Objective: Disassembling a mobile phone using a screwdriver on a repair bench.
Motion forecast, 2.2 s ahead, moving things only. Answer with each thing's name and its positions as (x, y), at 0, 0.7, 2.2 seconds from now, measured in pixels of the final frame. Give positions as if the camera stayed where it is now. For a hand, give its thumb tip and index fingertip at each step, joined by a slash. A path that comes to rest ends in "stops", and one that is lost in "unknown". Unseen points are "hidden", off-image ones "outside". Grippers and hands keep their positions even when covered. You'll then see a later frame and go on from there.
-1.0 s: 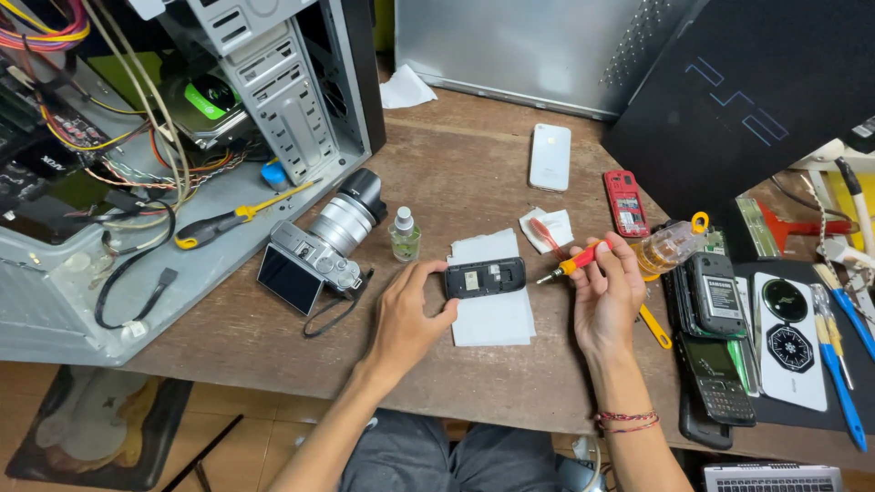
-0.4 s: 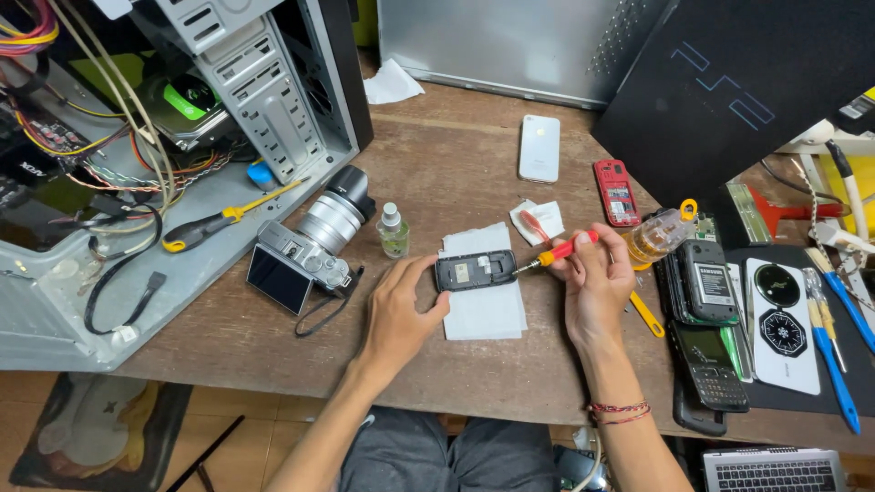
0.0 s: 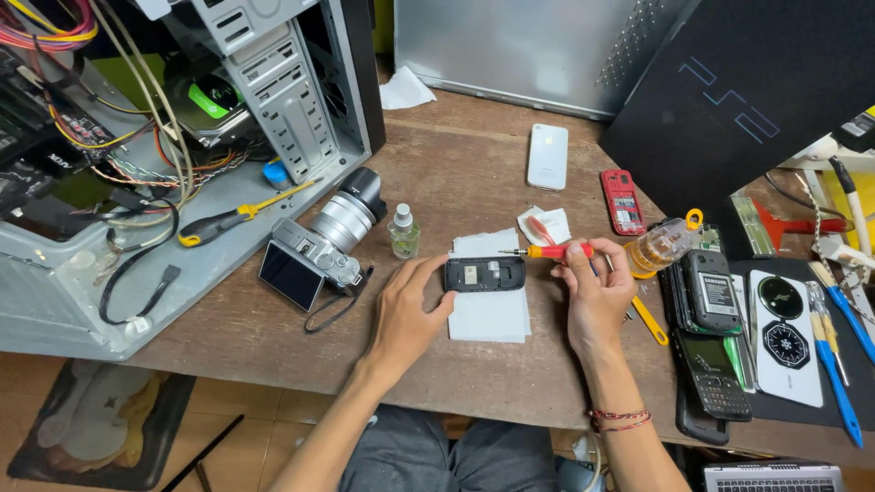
small red and orange screwdriver: (548, 251) (530, 280) (488, 301)
left hand: (449, 294)/(446, 255) (448, 292)/(444, 260) (452, 299)/(458, 291)
right hand: (575, 247)/(589, 243) (535, 287)/(541, 269) (510, 308)/(503, 312)

